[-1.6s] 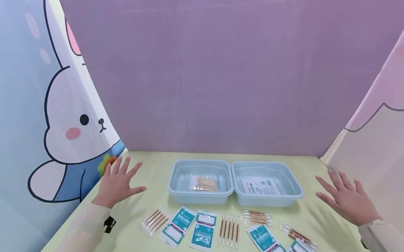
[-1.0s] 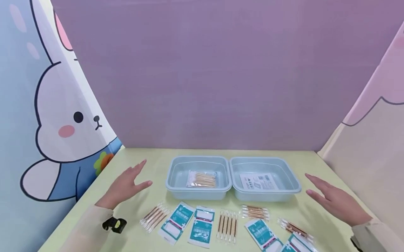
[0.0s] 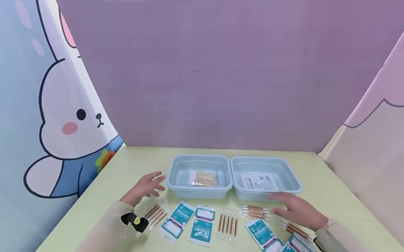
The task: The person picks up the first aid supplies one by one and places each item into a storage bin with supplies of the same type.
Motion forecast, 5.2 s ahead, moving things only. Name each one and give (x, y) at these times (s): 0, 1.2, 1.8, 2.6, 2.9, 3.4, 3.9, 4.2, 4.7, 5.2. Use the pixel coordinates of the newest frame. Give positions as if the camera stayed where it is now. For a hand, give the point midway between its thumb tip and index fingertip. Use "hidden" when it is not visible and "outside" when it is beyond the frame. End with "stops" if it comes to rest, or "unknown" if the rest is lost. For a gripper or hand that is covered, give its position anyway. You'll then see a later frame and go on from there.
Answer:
clear pack of brown iodine swabs: (255, 212) (255, 212) (251, 212) (251, 209) (250, 210) (252, 205) (250, 207) (250, 207) (251, 201) (245, 192)
left hand: (161, 175) (168, 180) (168, 179) (169, 181) (169, 181) (169, 181) (169, 181) (170, 181) (169, 182) (168, 177)
right hand: (267, 205) (245, 215) (245, 217) (248, 216) (249, 216) (251, 206) (247, 202) (247, 201) (246, 195) (240, 185)

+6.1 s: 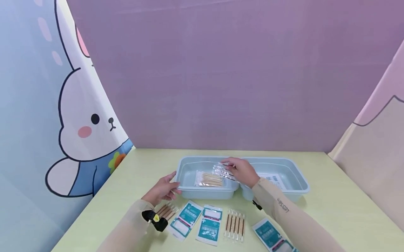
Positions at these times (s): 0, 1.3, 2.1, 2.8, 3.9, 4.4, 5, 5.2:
clear pack of brown iodine swabs: (225, 171) (212, 169) (208, 169) (210, 175) stops
right hand: (222, 167) (206, 162) (202, 164) (206, 170) (194, 182) (197, 192) (208, 210) (212, 219)

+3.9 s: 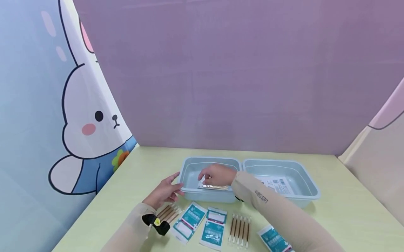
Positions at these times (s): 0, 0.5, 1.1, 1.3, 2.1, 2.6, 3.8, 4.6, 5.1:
right hand: (199, 183) (202, 193) (213, 213) (217, 221) (228, 227) (230, 224) (232, 227) (238, 229) (239, 228)

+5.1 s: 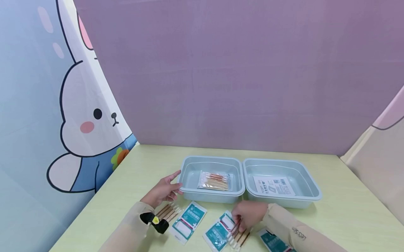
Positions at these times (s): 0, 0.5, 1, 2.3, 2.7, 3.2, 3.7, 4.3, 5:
clear pack of brown iodine swabs: (240, 234) (237, 229) (228, 225) (219, 175) (214, 171) (209, 163) (209, 165) (209, 167) (212, 173)
right hand: (238, 229) (236, 224) (227, 217) (223, 172) (218, 165) (211, 161) (210, 162) (210, 163) (209, 168)

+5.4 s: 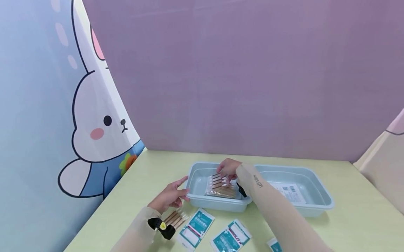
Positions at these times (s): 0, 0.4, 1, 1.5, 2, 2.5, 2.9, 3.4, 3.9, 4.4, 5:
right hand: (217, 175) (218, 171) (222, 160) (221, 169) (226, 181) (261, 190) (289, 199) (311, 217) (320, 239) (323, 247) (321, 248)

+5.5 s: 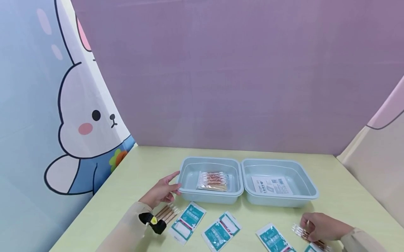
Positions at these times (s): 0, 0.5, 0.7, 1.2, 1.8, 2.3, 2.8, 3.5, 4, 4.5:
clear pack of brown iodine swabs: (311, 237) (311, 238) (311, 237) (308, 235) (298, 220) (292, 221) (289, 222) (284, 220) (269, 210) (263, 201)
right hand: (305, 235) (306, 237) (306, 237) (304, 232) (291, 217) (289, 222) (285, 222) (282, 220) (267, 206) (260, 199)

